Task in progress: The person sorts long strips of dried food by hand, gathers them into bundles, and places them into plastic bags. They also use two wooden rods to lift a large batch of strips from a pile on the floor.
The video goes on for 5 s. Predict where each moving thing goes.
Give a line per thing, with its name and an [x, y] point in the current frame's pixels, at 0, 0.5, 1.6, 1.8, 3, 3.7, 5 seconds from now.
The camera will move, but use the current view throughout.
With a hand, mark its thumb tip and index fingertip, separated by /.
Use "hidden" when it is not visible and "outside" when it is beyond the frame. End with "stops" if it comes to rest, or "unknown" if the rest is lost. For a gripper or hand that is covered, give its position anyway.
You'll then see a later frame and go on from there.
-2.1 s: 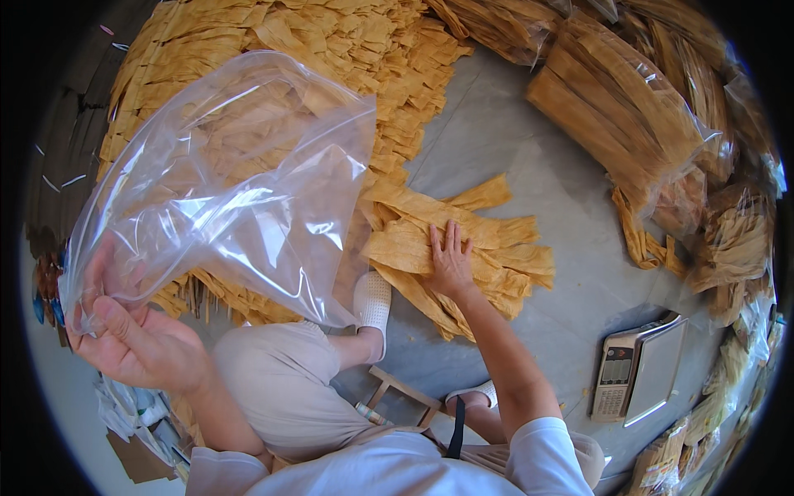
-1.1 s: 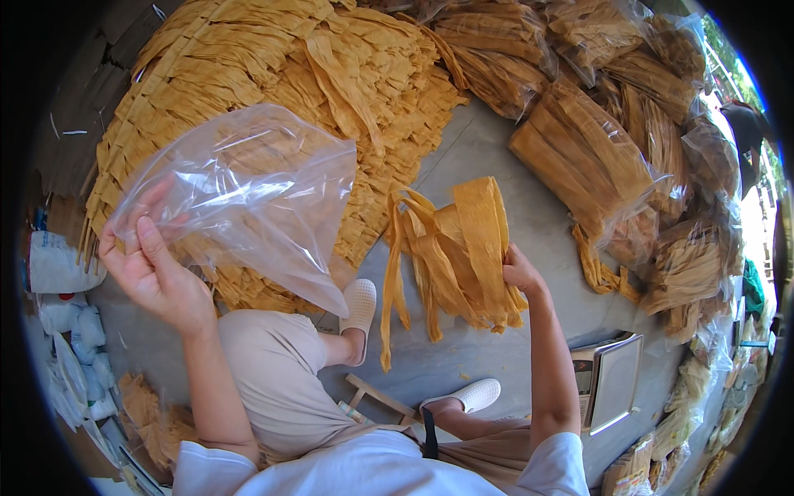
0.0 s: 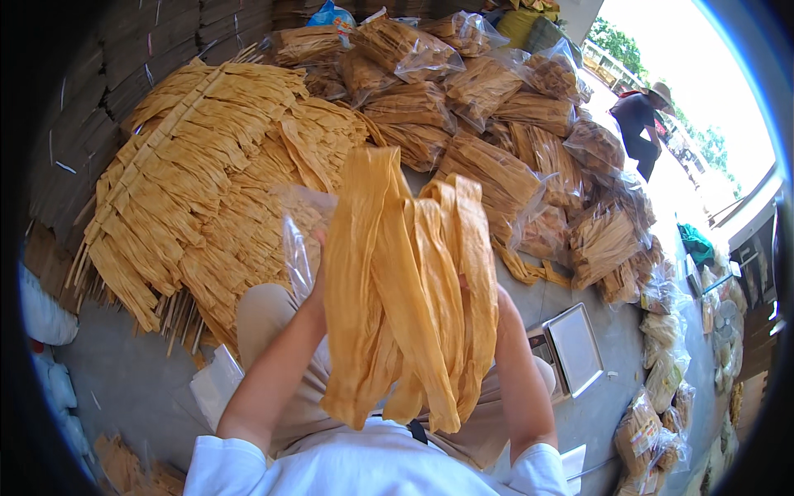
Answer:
clear plastic bag: [298, 236] hidden [365, 323] [365, 323] [415, 243] [433, 248] [350, 293]
bundle of dried yellow strips: [407, 285] [417, 335] [430, 336] [451, 344] [439, 341] [417, 333] [368, 336]
left hand: [331, 237]/[374, 240] [394, 321]/[402, 305] [442, 357]/[437, 321] [453, 349]/[452, 326] [405, 190]/[413, 206] [440, 291]/[449, 279] [350, 295]/[359, 306]
right hand: [451, 289]/[445, 267] [467, 313]/[462, 302] [446, 358]/[447, 323] [471, 361]/[468, 330] [462, 341]/[444, 318] [428, 334]/[444, 299] [378, 343]/[372, 337]

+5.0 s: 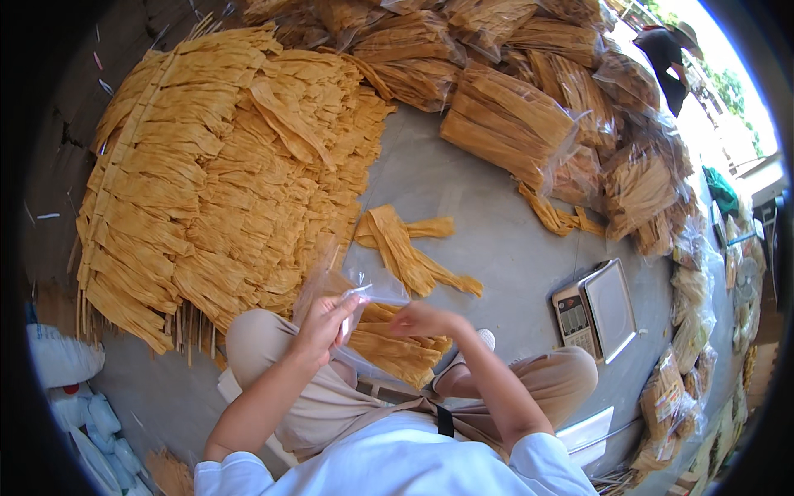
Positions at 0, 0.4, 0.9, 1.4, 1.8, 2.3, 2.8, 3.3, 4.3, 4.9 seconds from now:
clear plastic bag: [354, 304] [347, 288] [343, 291] [332, 316] [332, 330] [327, 328] [336, 327] [337, 328] [413, 264] [423, 265]
bundle of dried yellow strips: [385, 337] [375, 295] [368, 297] [375, 323] [366, 333] [358, 327] [367, 328] [380, 300] stops
small bunch of dried yellow strips: [403, 250] [403, 250] [413, 256] [464, 202] [451, 290] [429, 309] hidden hidden hidden hidden
wooden rods: [134, 130] [134, 130] [134, 130] [134, 130] [134, 130] [134, 130] [134, 130] [134, 130] [134, 130] [123, 183]
large batch of dried yellow strips: [161, 155] [161, 155] [161, 155] [161, 155] [161, 155] [161, 155] [161, 155] [161, 155] [161, 155] [163, 199]
left hand: [356, 296]/[370, 305] [360, 310]/[360, 328] [335, 308]/[351, 319] [322, 274]/[340, 276] [378, 281]/[389, 286] [397, 308]/[405, 301] [432, 329]/[450, 312] [253, 264]/[231, 219] [96, 313]/[79, 293] [98, 312]/[91, 302]
right hand: [399, 329]/[391, 322] [426, 268]/[437, 253] [429, 272]/[433, 262] [504, 243]/[499, 225] [453, 319]/[450, 308] [413, 334]/[409, 326] [411, 341]/[405, 315] [463, 286]/[449, 253] [493, 295]/[503, 282] [484, 317]/[483, 304]

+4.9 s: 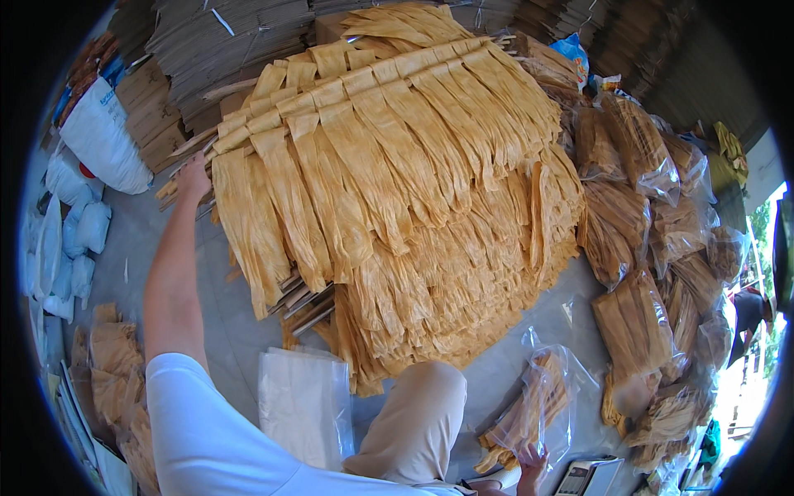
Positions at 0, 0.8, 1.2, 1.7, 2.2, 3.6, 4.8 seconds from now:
clear plastic bag: [543, 399] [545, 401] [549, 402] [546, 418] [545, 419] [526, 447] [526, 447]
bundle of dried yellow strips: [527, 409] [541, 426] [547, 433] [552, 446] [548, 449] [531, 481] [531, 481]
wooden rods: [341, 93] [365, 134] [426, 202] [507, 169] [645, 151] [731, 298] [679, 291]
large batch of dried yellow strips: [372, 155] [426, 217] [491, 323] [559, 362] [610, 322] [607, 411] [611, 483]
left hand: [202, 174]/[202, 157] [166, 295]/[165, 246] [122, 354]/[123, 310] unknown
right hand: [549, 455]/[546, 444] [539, 447]/[529, 439] [536, 444]/[532, 435] [531, 459]/[525, 448] [522, 457]/[517, 455] unknown

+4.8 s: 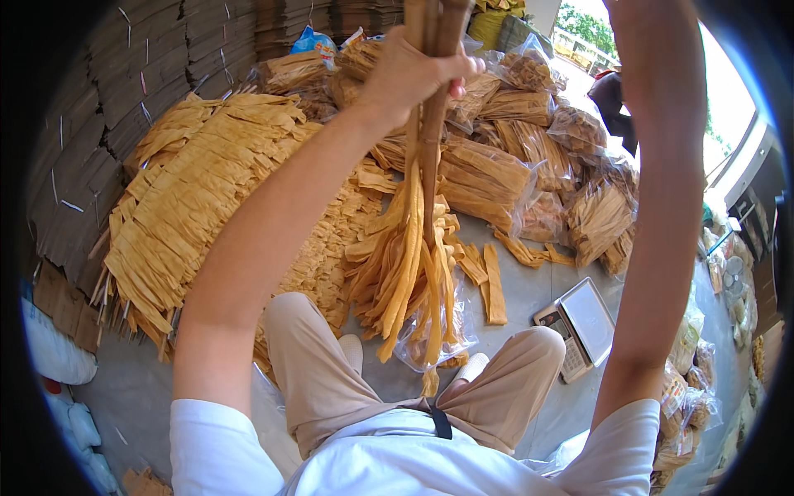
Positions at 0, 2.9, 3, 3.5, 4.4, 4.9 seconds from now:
wooden rods: [428, 118] [604, 273] [612, 302] [645, 412] outside hidden
large batch of dried yellow strips: [397, 267] [419, 285] stops
left hand: [492, 76]/[470, 70] [593, 65]/[582, 67] [623, 102]/[607, 104] [601, 252]/[587, 232] [372, 217]/[374, 215] [392, 255]/[383, 247]
right hand: outside [587, 370]/[594, 332] [575, 408]/[574, 378] [597, 445]/[597, 447] outside [559, 299]/[562, 282]

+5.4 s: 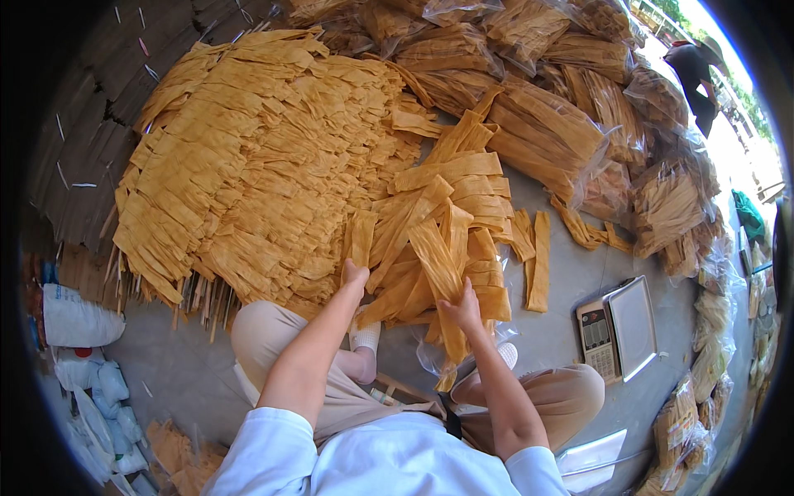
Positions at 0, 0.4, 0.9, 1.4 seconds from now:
few folded yellow strips: [440, 273] [442, 268] [426, 274] [421, 284]
single folded yellow strip: [357, 248] [356, 256] [371, 236] [404, 260]
left hand: [363, 271]/[351, 259] [371, 254]/[341, 246] [372, 239]/[366, 235] [405, 256]/[396, 241]
right hand: [441, 301]/[467, 277] [440, 287]/[459, 277] [425, 288]/[440, 286] [417, 290]/[423, 286]

